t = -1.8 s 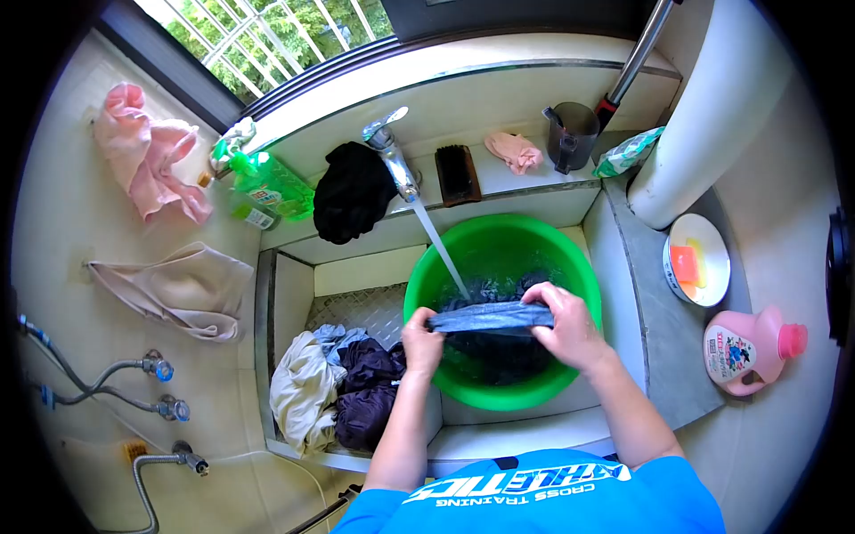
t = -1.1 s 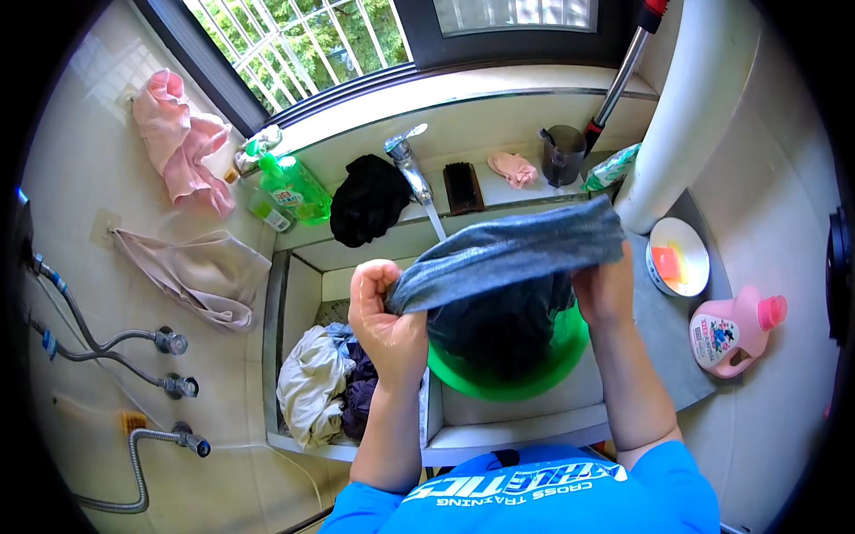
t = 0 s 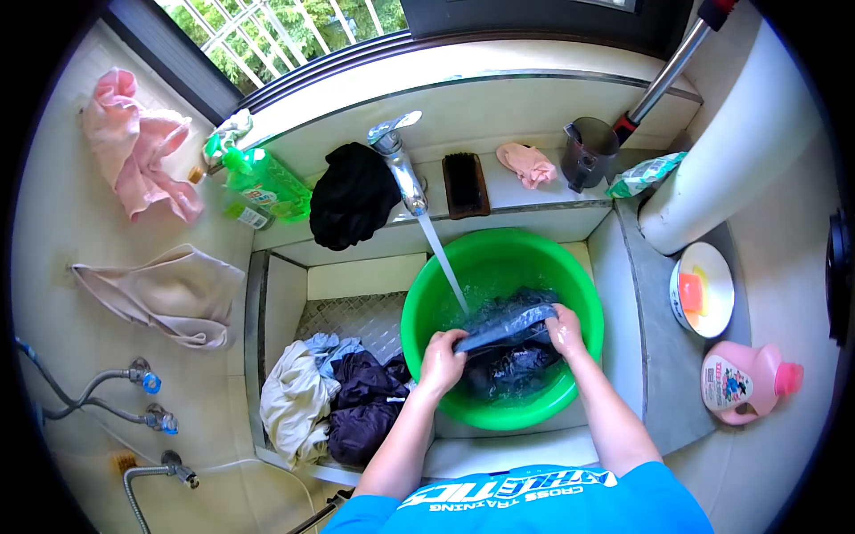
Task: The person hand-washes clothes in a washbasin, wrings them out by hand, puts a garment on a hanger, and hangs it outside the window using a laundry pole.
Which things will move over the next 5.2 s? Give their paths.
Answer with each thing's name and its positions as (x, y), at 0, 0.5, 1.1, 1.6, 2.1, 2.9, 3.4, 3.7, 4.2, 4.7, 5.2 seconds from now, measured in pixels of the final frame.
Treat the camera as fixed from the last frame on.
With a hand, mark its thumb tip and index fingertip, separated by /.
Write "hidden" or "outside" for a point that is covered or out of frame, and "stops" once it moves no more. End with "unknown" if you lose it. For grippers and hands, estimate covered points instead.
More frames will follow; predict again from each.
blue-gray garment with black print: (508, 340) (501, 387) (504, 340) (508, 347) (500, 387) (503, 327) (499, 335) (489, 350) (506, 338) (499, 339) (491, 349)
left hand: (460, 350)/(463, 333) (389, 394)/(370, 366) (478, 344)/(483, 321) (462, 359)/(470, 335) (338, 385)/(322, 356) (496, 323)/(481, 306) (484, 353)/(481, 345) (467, 365)/(461, 352) (477, 335)/(469, 325) (500, 343)/(489, 310) (469, 250)/(469, 225)
right hand: (545, 318)/(541, 309) (646, 316)/(623, 272) (525, 336)/(516, 310) (542, 328)/(539, 313) (689, 241)/(669, 194) (515, 326)/(507, 298) (518, 348)/(514, 329) (504, 337)/(493, 334) (535, 319)/(538, 301) (516, 326)/(517, 294) (501, 332)/(502, 318)

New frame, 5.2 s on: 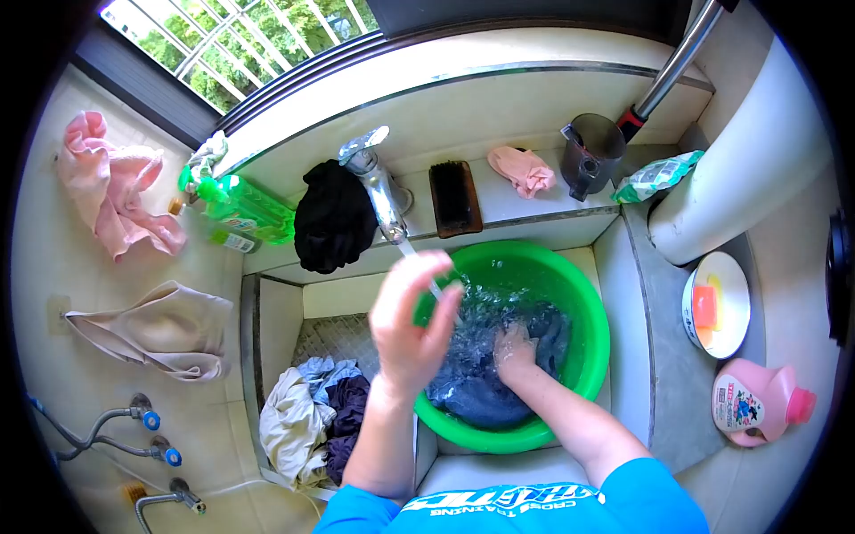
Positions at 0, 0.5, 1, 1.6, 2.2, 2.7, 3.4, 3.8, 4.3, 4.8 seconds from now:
blue-gray garment with black print: (492, 366) (484, 367) (498, 371) (491, 391) (489, 359) (511, 379) (493, 373) (461, 401) (467, 392) (482, 373)
left hand: (449, 289)/(447, 263) (442, 200)/(410, 150) (488, 363)/(484, 350) (446, 386)/(427, 364) (527, 409)/(517, 360) (464, 373)/(478, 335) (466, 380)/(447, 320) (427, 484)/(371, 407) (487, 420)/(453, 339) (462, 343)/(463, 327)
right hand: (502, 349)/(504, 333) (500, 350)/(499, 334) (515, 355)/(513, 336) (500, 333)/(496, 326) outside (549, 351)/(561, 305) (517, 397)/(534, 329) (504, 365)/(522, 322) (473, 393)/(460, 343) (506, 406)/(488, 347)

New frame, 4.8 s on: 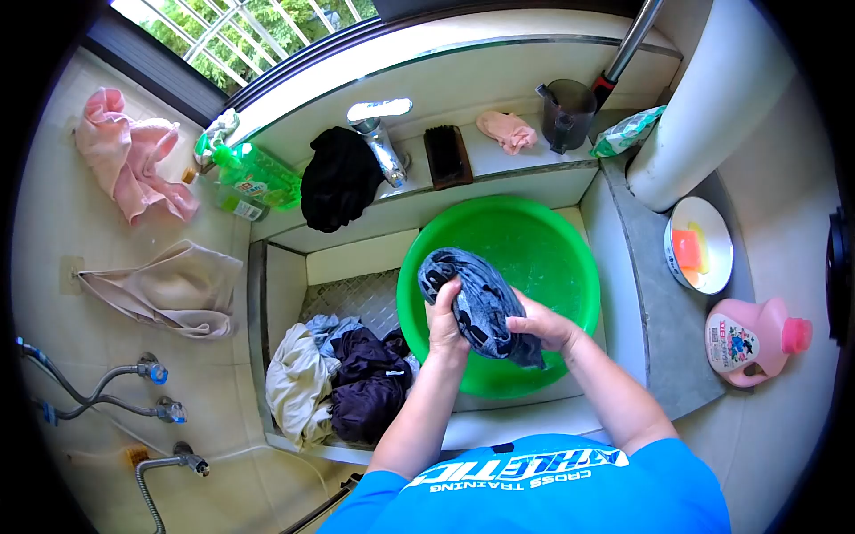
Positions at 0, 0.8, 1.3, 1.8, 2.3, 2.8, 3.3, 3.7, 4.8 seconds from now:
blue-gray garment with black print: (478, 304) (469, 321) (478, 308) (477, 286) (486, 300) (473, 333) (479, 324) (482, 311) (450, 336)
left hand: (459, 277)/(459, 265) (370, 289)/(461, 238) (488, 279)/(490, 246) (492, 265)/(463, 250) (421, 260)/(440, 257) (415, 298)/(450, 252) (501, 302)/(483, 268) (497, 286)/(480, 269) (337, 338)/(399, 238)
right hand: (502, 325)/(483, 283) (544, 317)/(454, 340) (463, 361)/(461, 318) (460, 327)/(484, 301) (507, 322)/(477, 330) (557, 375)/(473, 374) (481, 397)/(475, 349) (472, 359)/(479, 331) (536, 336)/(460, 378)

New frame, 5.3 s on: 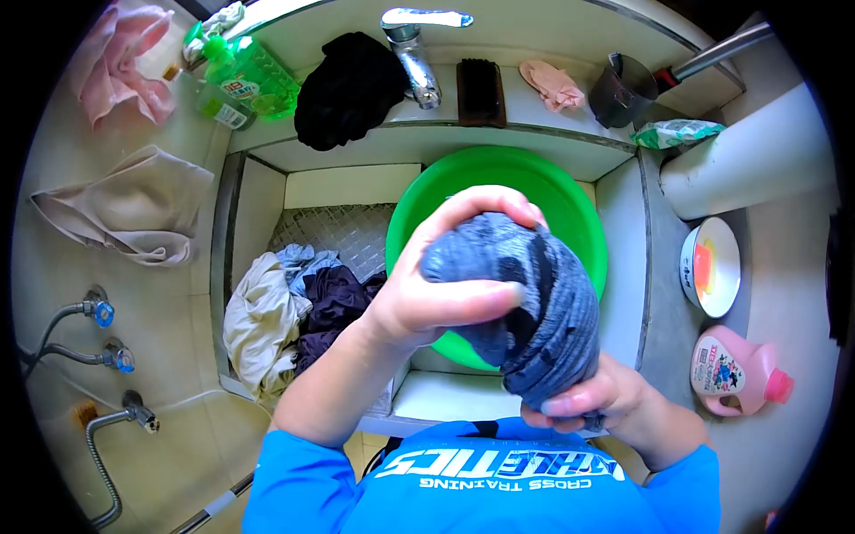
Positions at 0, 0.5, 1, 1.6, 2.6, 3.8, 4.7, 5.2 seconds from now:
blue-gray garment with black print: (521, 307) (515, 289) (485, 271) (471, 298) (493, 362) (469, 277) (481, 330) (505, 325)
left hand: (504, 300)/(520, 208) (537, 286)/(531, 247) (497, 240)/(487, 226) (439, 237)/(443, 231) (505, 351)/(508, 295) (436, 219)/(434, 216) (407, 362)/(494, 245) (532, 336)/(536, 295)
right hand: (556, 416)/(514, 388) (488, 353)/(500, 332) (466, 319)/(478, 302) (471, 356)/(502, 269) (527, 457)/(473, 372) (487, 323)/(490, 258) (541, 451)/(478, 379) (477, 354)/(489, 301)

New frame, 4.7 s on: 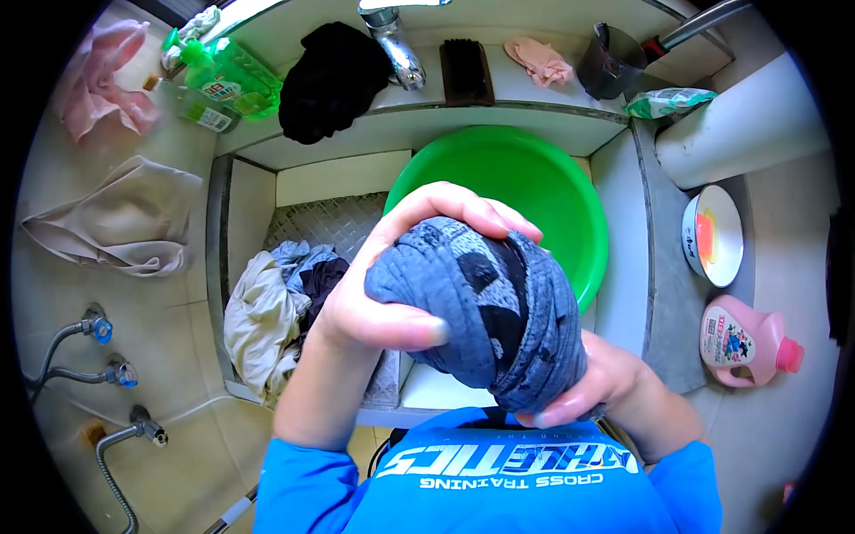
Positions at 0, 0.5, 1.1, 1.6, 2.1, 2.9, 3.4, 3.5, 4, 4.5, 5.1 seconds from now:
blue-gray garment with black print: (484, 310) (509, 305) (500, 258) (496, 272) (515, 325) (492, 401) (510, 315) (506, 307) (475, 296) (481, 309) (498, 362)
left hand: (406, 350)/(490, 217) (539, 314)/(540, 270) (525, 239)/(512, 226) (480, 231)/(480, 220) (452, 297)/(462, 223) (493, 434)/(496, 314) (537, 310)/(527, 272) (535, 299)/(527, 268) (474, 251)/(470, 239) (447, 254)/(455, 251) (333, 400)/(439, 294)
right hand: (556, 436)/(484, 364) (482, 338)/(490, 282) (476, 298)/(489, 248) (504, 329)/(505, 290) (537, 418)/(518, 311) (553, 509)/(469, 423) (506, 369)/(507, 336) (499, 359)/(503, 326) (478, 351)/(499, 290) (494, 373)/(508, 291) (608, 385)/(504, 387)

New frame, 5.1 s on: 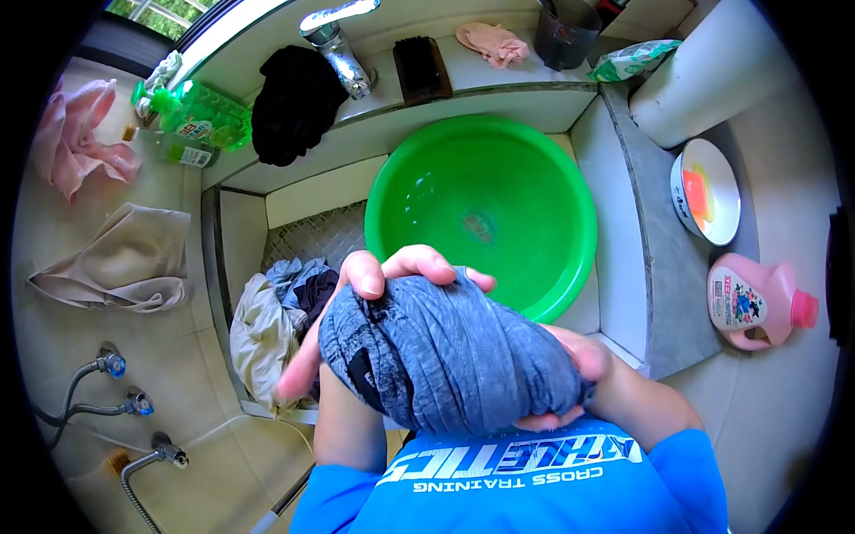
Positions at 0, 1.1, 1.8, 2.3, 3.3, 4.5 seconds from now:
blue-gray garment with black print: (448, 354) (495, 293) (489, 296) (478, 287) (465, 430) (542, 403)
left hand: (295, 400)/(358, 292) (519, 298)/(509, 266) (509, 293)/(497, 269) (480, 256)/(466, 231) (390, 416)/(423, 329) (523, 429)/(481, 324)
right hand: (580, 369)/(477, 379) (487, 335)/(497, 282) (476, 329)/(489, 290) (482, 349)/(499, 271) (515, 466)/(516, 406) (572, 446)/(542, 372)

